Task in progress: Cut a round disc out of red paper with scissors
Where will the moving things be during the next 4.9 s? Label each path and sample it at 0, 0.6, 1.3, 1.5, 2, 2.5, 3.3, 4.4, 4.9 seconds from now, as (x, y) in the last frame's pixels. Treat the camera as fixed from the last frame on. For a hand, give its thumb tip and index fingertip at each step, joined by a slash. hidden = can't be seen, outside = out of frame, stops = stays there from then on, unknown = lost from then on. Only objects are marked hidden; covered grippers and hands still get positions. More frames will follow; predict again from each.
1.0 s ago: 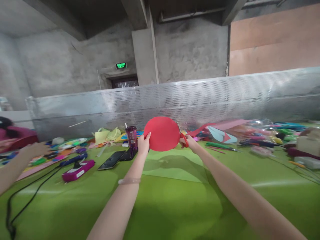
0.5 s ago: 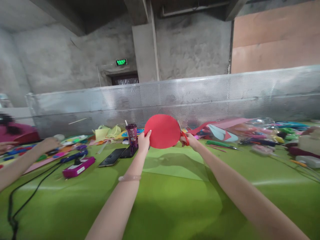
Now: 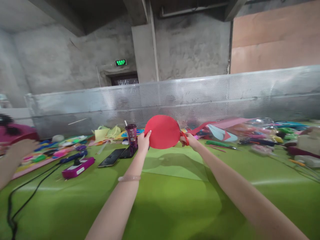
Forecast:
red paper disc: (162, 132) (162, 132) (161, 132) (162, 132) (161, 132) (160, 133) (159, 133) (157, 130) (138, 123)
red-handled scissors: (183, 136) (183, 136) (182, 136) (183, 135) (182, 136) (182, 137) (182, 137) (182, 138) (182, 145)
left hand: (150, 130)/(151, 132) (150, 130)/(150, 131) (149, 130)/(150, 131) (149, 130)/(149, 131) (149, 130)/(149, 131) (147, 130)/(148, 131) (147, 130)/(148, 130) (145, 129)/(145, 129) (136, 131)/(137, 131)
right hand: (180, 139)/(182, 140) (179, 138)/(183, 141) (179, 138)/(183, 142) (178, 138)/(182, 142) (178, 138)/(182, 142) (176, 139)/(182, 143) (177, 139)/(183, 144) (176, 140)/(183, 144) (179, 150)/(182, 150)

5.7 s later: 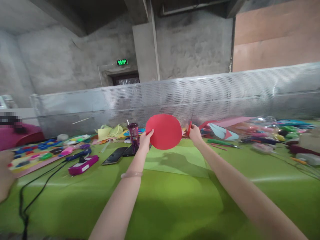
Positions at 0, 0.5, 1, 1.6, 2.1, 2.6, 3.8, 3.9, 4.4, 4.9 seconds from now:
red paper disc: (164, 131) (170, 143) (176, 128) (170, 127) (166, 128) (162, 129) (159, 126) stops
red-handled scissors: (190, 125) (187, 128) (197, 122) (192, 125) (185, 130) (185, 132) (179, 136) stops
left hand: (154, 129)/(153, 128) (161, 133)/(160, 130) (165, 136)/(164, 135) (160, 132)/(160, 131) unknown
right hand: (184, 125)/(185, 128) (179, 129)/(181, 130) (188, 122)/(189, 122) (183, 125)/(184, 124) (178, 131)/(182, 135) (181, 135)/(184, 138) (174, 139)/(176, 142) stops

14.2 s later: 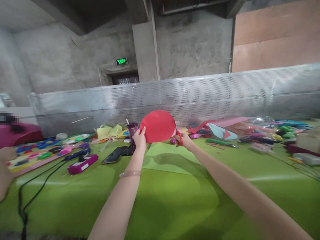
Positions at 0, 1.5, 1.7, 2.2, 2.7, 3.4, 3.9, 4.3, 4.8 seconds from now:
red-handled scissors: (178, 135) (179, 136) (180, 136) (179, 135) (180, 136) (180, 135) (180, 135) (180, 136) (185, 136)
right hand: (174, 136)/(177, 140) (174, 137)/(178, 139) (175, 137)/(177, 139) (175, 137)/(178, 140) (175, 137)/(179, 141) (176, 137)/(179, 140) (175, 137)/(179, 141) (175, 138)/(180, 142) (180, 137)/(184, 138)

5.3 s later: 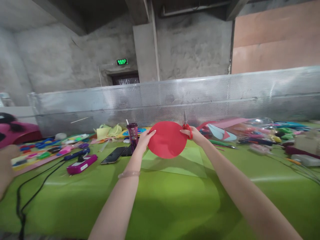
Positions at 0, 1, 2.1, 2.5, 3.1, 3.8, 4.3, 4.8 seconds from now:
red paper disc: (167, 139) (167, 125) (166, 133) stops
red-handled scissors: (186, 127) (193, 124) (187, 131) stops
right hand: (180, 130)/(182, 131) (185, 123)/(186, 125) (181, 129)/(182, 131) (183, 131)/(183, 133) stops

